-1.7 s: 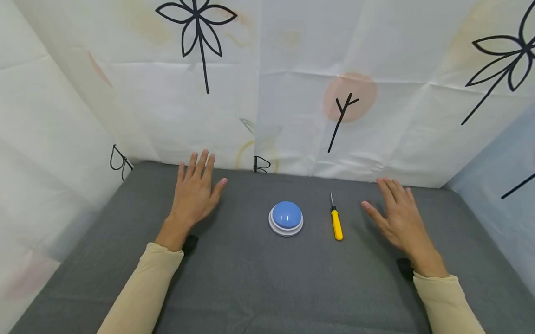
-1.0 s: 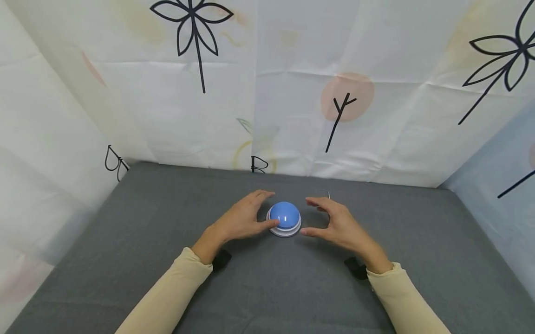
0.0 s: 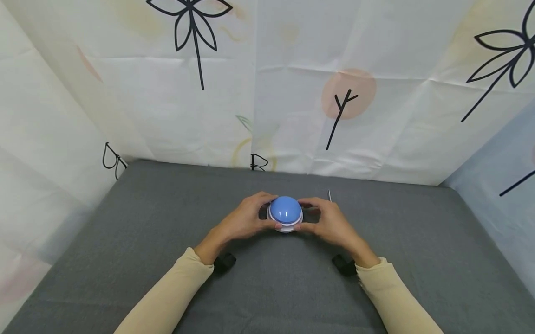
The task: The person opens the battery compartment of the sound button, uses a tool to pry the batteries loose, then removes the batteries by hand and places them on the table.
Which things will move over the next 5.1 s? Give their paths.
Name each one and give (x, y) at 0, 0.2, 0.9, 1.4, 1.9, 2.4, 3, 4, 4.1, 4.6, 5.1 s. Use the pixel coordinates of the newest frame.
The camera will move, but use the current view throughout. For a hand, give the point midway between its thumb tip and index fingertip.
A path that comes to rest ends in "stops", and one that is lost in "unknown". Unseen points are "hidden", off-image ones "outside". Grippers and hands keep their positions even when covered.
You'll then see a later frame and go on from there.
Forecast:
left hand: (279, 212) (277, 208) (274, 207) (276, 203) (275, 202) (272, 212) (274, 217) stops
right hand: (294, 217) (296, 213) (294, 209) (298, 203) (298, 204) (294, 221) (293, 222) (296, 217) (294, 218) (283, 228) (283, 230)

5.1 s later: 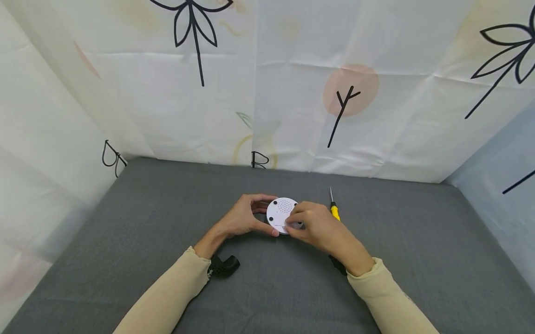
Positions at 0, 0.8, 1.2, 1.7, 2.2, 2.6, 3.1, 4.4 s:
right hand: (284, 228) (285, 227) (287, 223) (288, 220) (287, 216) stops

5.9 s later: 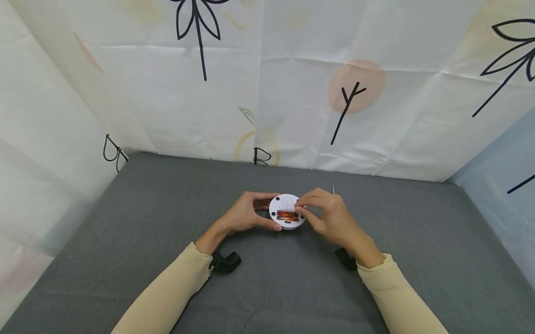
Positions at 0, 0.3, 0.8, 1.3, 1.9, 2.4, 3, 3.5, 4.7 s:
yellow-handled screwdriver: (339, 210) (339, 210) (339, 210) (339, 210) (339, 210) (341, 217) (345, 212) (344, 196) (344, 188)
white battery cover: (289, 208) (313, 195) (313, 203) stops
right hand: (296, 210) (316, 199) (316, 207) (319, 206) (336, 205) (335, 212) (340, 213) (341, 199) (331, 189)

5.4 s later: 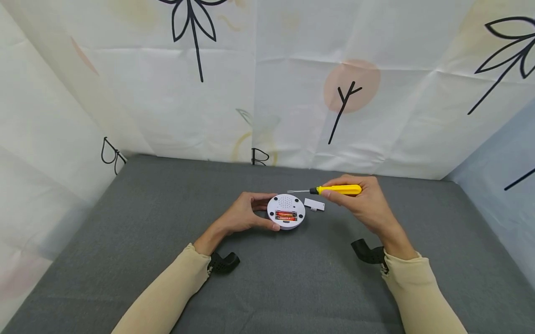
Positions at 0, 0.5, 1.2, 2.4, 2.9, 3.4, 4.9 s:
yellow-handled screwdriver: (329, 190) (329, 202) (327, 203) (328, 200) (333, 198) (337, 197) (332, 198)
red-orange battery: (286, 213) (286, 214) (286, 216) (284, 212) (289, 214) (306, 214) (306, 214)
red-orange battery: (286, 218) (286, 219) (285, 221) (285, 217) (285, 219) (281, 211) (287, 206)
right hand: (323, 193) (322, 208) (322, 209) (325, 202) (331, 201) (333, 198) (329, 200)

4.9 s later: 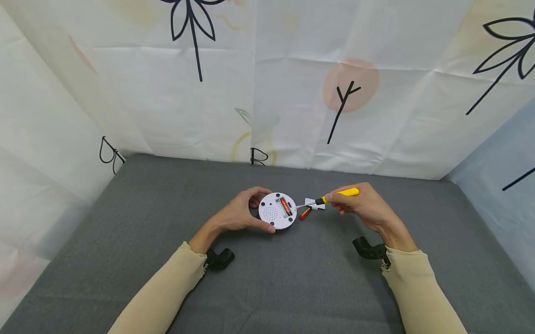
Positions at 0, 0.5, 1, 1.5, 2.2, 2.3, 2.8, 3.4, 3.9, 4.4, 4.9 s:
yellow-handled screwdriver: (331, 198) (331, 197) (330, 197) (328, 198) (316, 200) (316, 200) (316, 200) (319, 199) (323, 197) (342, 189) (346, 188)
red-orange battery: (286, 206) (282, 203) (275, 202) (273, 203) (277, 205) (277, 205) (279, 204) (277, 203) (279, 202) (286, 204) (298, 221)
right hand: (328, 200) (327, 200) (327, 200) (324, 200) (309, 203) (310, 203) (309, 203) (314, 200) (320, 197) (337, 190) (342, 187)

